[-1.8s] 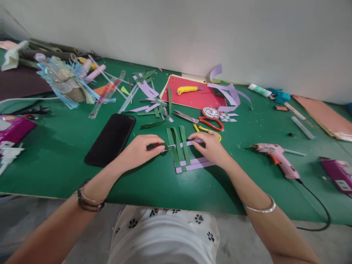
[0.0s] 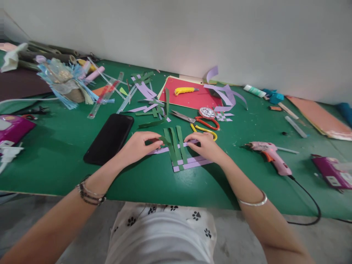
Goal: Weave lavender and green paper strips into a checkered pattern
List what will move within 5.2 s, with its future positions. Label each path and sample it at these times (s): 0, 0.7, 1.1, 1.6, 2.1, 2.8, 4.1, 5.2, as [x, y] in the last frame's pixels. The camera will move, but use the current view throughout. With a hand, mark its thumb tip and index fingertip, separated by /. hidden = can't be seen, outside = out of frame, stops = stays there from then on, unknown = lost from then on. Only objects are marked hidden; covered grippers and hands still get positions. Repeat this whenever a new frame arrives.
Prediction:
long lavender paper strip: [165, 150] [163, 150] [163, 154] [162, 152] [163, 153] [163, 158] [162, 163] [184, 146]
green and lavender paper weave: [179, 154] [180, 154] [181, 155] [180, 154] [180, 154] [180, 155] [184, 160] [184, 160]
left hand: [163, 142]/[160, 146] [170, 134]/[166, 138] [169, 136]/[164, 140] [167, 133]/[161, 138] [167, 133]/[160, 138] [166, 133]/[160, 138] [134, 160]/[137, 166] [185, 148]/[181, 150]
right hand: [187, 144]/[184, 145] [188, 143]/[185, 144] [191, 143]/[186, 145] [191, 143]/[186, 145] [193, 146]/[189, 148] [195, 150]/[191, 154] [195, 152]/[189, 154] [184, 149]/[187, 152]

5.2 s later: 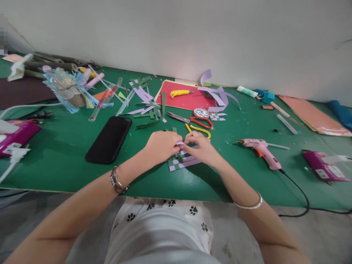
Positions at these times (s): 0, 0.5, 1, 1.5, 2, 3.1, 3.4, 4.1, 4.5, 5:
long lavender paper strip: [179, 144] [176, 151] [175, 153] [175, 153] [176, 149] [183, 156] [183, 154] [156, 164] [149, 170] [144, 175]
left hand: [180, 146]/[177, 148] [173, 153]/[171, 154] [167, 166]/[164, 162] [166, 162]/[163, 162] [167, 160]/[164, 159] [174, 140]/[176, 147] [179, 144]/[182, 158] [171, 153]/[171, 150] [174, 160]/[167, 149] [174, 159]/[164, 151]
right hand: [179, 147]/[182, 150] [181, 144]/[184, 147] [184, 147]/[186, 149] [184, 148]/[185, 149] [189, 152]/[188, 153] [190, 150]/[184, 147] [188, 149]/[184, 147] [188, 148]/[182, 146] [189, 148]/[182, 147] [167, 136]/[162, 130]

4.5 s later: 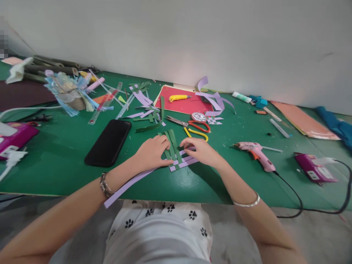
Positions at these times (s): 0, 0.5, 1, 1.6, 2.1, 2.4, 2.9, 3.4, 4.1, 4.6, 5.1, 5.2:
long lavender paper strip: [147, 172] [142, 178] [142, 177] [143, 179] [144, 178] [155, 175] [161, 169] [161, 166] [161, 162] [160, 160] stops
left hand: [173, 163]/[166, 152] [173, 162]/[163, 154] [173, 162]/[165, 153] [171, 159]/[167, 154] [172, 161]/[168, 154] [172, 161]/[168, 147] [170, 155]/[167, 145] [168, 150]/[167, 149] [167, 144]/[169, 143] stops
right hand: [187, 151]/[181, 150] [166, 139]/[160, 133] [170, 139]/[166, 140] [179, 141]/[174, 136] [185, 152]/[181, 149] [183, 143]/[181, 146] [181, 138]/[178, 136] [178, 138]/[177, 138] [177, 137]/[178, 135] [174, 140]/[173, 135] [176, 130]/[175, 138] [174, 140]/[178, 143]

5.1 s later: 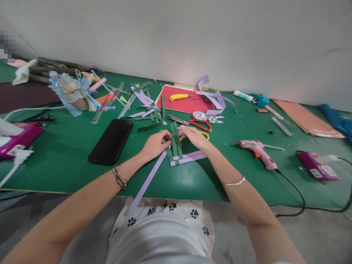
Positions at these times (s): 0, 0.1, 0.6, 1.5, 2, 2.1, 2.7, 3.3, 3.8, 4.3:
right hand: [178, 128]/[177, 137] [175, 139]/[179, 142] [174, 143]/[173, 123] [179, 144]/[178, 122] [184, 180]/[177, 155] [183, 177]/[178, 156] [182, 165]/[180, 152] [171, 137]/[172, 120] [174, 137]/[178, 139] [179, 137]/[182, 142]

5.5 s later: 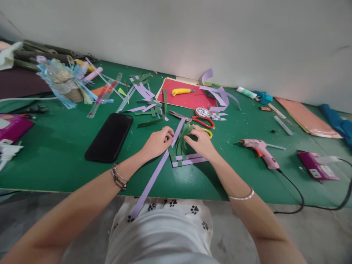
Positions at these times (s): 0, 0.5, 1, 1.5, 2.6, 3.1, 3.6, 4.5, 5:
long lavender paper strip: [164, 158] [164, 159] [164, 158] [163, 158] [161, 153] [161, 153] [161, 153] [161, 152] [167, 146]
left hand: [170, 139]/[172, 138] [172, 141]/[175, 137] [172, 140]/[176, 142] [172, 139]/[177, 139] [176, 134]/[174, 141] [174, 136]/[170, 141] [174, 137]/[171, 140] [145, 165]/[153, 153] [159, 141]/[163, 142]
right hand: [184, 137]/[185, 141] [180, 138]/[178, 140] [179, 137]/[177, 137] [178, 136]/[178, 139] [179, 137]/[183, 142] [185, 132]/[184, 136] [182, 134]/[185, 138] [186, 140]/[193, 146] [187, 147]/[187, 150]

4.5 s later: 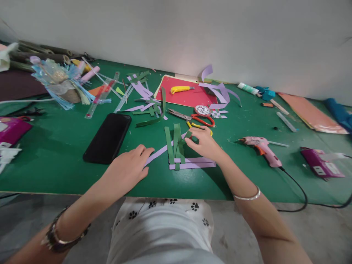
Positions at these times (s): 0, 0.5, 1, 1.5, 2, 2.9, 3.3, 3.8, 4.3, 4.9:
long lavender paper strip: [161, 152] [165, 146] [172, 145] [177, 146] [170, 143] [173, 142] [181, 142] [183, 145] stops
left hand: [144, 165]/[152, 153] [157, 141]/[162, 142] [181, 136]/[186, 125] [177, 140]/[182, 138] [167, 147]/[167, 145] [162, 139]/[163, 142] [181, 168]/[183, 140] [180, 167]/[181, 145] [178, 162]/[177, 142] [175, 162]/[170, 141]
right hand: [185, 139]/[192, 145] [186, 146]/[186, 149] [186, 148]/[186, 152] [182, 148]/[181, 152] [174, 140]/[176, 140] [183, 141]/[181, 139] [186, 142]/[182, 140] [189, 145]/[186, 141] stops

